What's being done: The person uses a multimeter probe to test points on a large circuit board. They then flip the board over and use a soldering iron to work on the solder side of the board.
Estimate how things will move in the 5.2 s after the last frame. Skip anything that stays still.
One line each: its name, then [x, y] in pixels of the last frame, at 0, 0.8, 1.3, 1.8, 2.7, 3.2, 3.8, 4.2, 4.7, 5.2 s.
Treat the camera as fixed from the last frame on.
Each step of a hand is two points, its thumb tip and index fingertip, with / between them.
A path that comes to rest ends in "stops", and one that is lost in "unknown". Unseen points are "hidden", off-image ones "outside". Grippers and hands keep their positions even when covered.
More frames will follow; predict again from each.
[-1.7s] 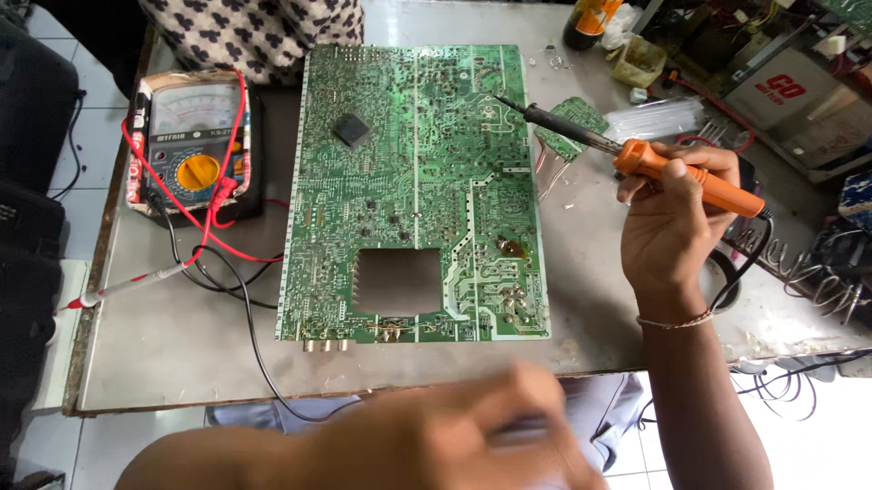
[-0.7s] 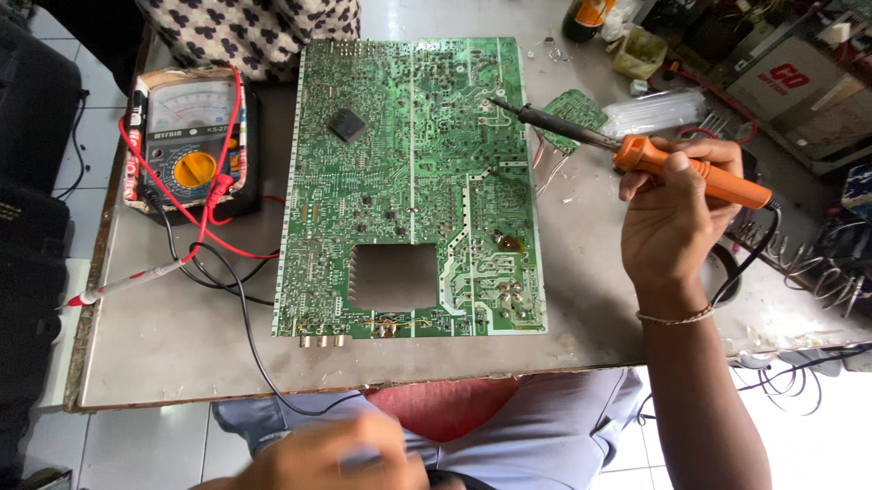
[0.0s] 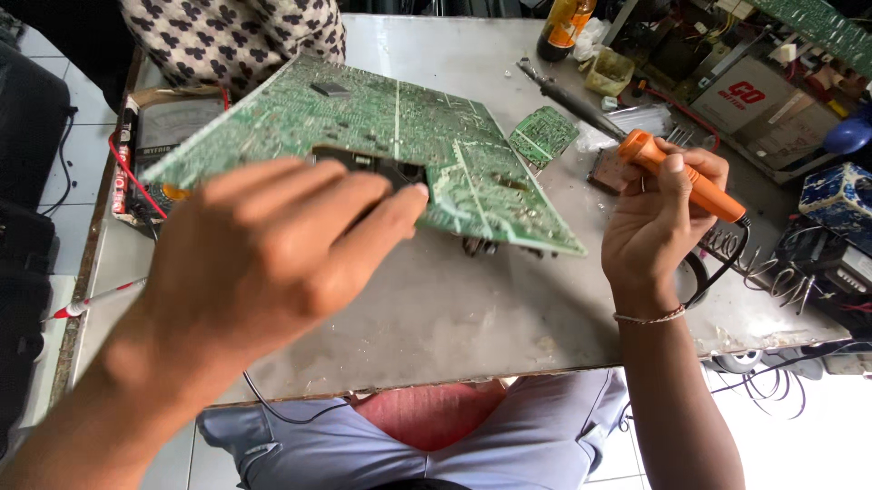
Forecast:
large green circuit board: [388, 143] [454, 122] [495, 109] [535, 96] [395, 198] [387, 205] stops
orange-handled soldering iron: [635, 146] [634, 142] [649, 133] [656, 136] [601, 172] [635, 142] [612, 219] [604, 226] [604, 233] [605, 242]
left hand: [396, 170]/[395, 209] [377, 100]/[379, 160] unknown
right hand: [675, 161]/[684, 164] [676, 159]/[682, 161] [679, 155]/[687, 154] [683, 161]/[691, 162] [647, 178]/[648, 177] [663, 161]/[667, 159] [647, 189]/[646, 200] [636, 199]/[647, 210] [637, 208]/[645, 225] [633, 217]/[651, 238]

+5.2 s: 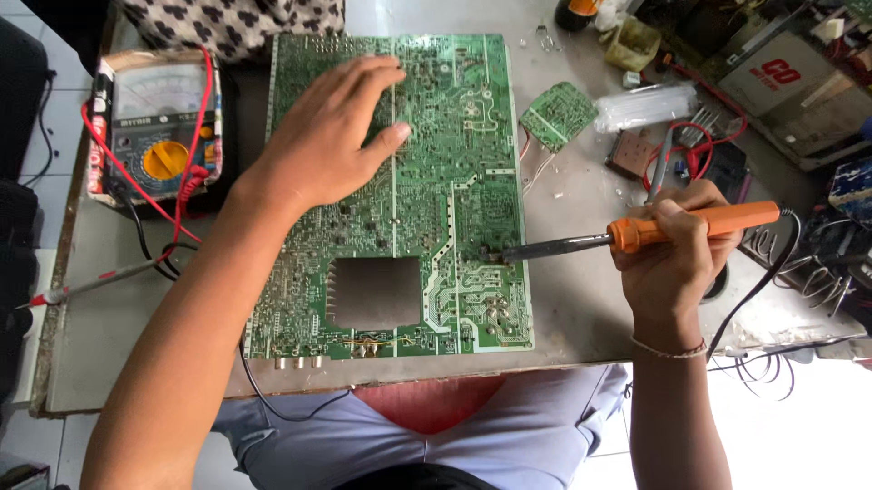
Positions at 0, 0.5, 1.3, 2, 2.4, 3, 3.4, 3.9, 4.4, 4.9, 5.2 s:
orange-handled soldering iron: [627, 235] [622, 225] [634, 231] [629, 232] [623, 234] [668, 285] [662, 294] [656, 325] [625, 350] [652, 268] [643, 228]
right hand: [661, 209]/[679, 232] [652, 199]/[671, 215] [669, 197]/[682, 221] [661, 206]/[674, 215] [660, 194]/[660, 215] [742, 265]/[743, 284] [726, 276]/[724, 306] [718, 315]/[729, 358] [688, 358]/[688, 393] [703, 242]/[724, 280] [692, 185]/[707, 224]

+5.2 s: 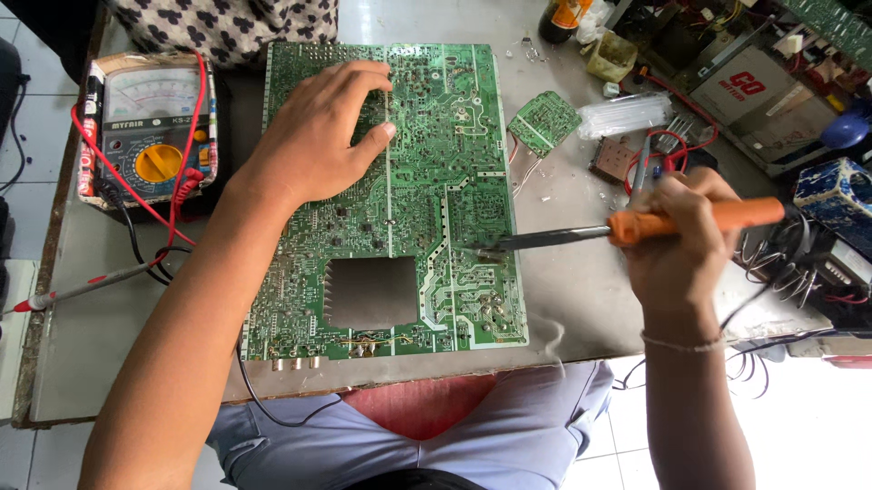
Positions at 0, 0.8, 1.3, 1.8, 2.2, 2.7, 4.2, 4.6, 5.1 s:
orange-handled soldering iron: [627, 229] [622, 264] [612, 271] [607, 262] [598, 257] [598, 260] [615, 300] [611, 285] [606, 250]
right hand: [670, 188]/[684, 224] [669, 235]/[684, 272] [646, 244]/[668, 279] [633, 234]/[664, 270] [626, 224]/[641, 250] [628, 229]/[642, 257] [657, 278]/[676, 316] [649, 263]/[673, 296] [632, 220]/[662, 250]

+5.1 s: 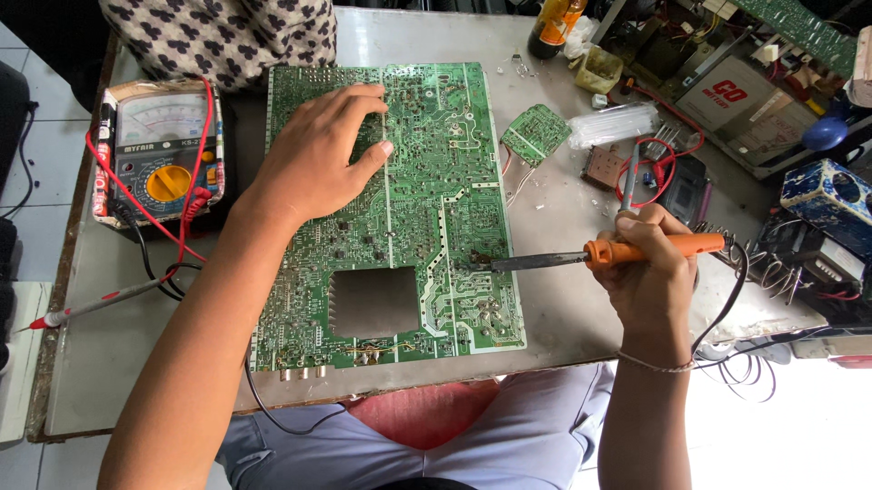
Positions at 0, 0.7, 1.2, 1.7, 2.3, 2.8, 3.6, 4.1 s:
left hand: [386, 146]/[384, 111] [415, 208]/[405, 114] stops

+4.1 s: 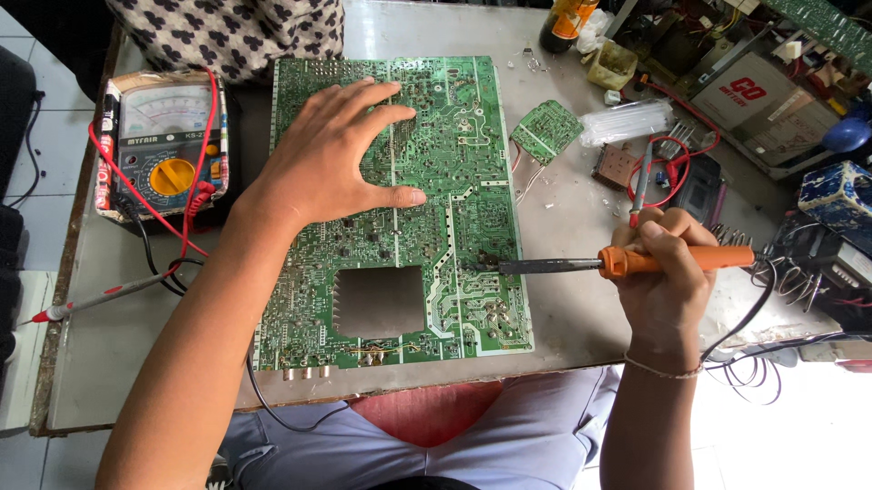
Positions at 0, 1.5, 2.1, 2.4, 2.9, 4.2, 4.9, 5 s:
orange-handled soldering iron: [613, 263] [604, 252] [596, 252] [605, 251] [607, 248] [609, 312] [616, 279] [615, 271]
right hand: [646, 228]/[667, 267] [636, 219]/[656, 248] [632, 220]/[646, 246] [640, 214]/[660, 250] [635, 213]/[642, 241] [654, 293]/[670, 332] [649, 251]/[678, 289] [648, 243]/[676, 277]

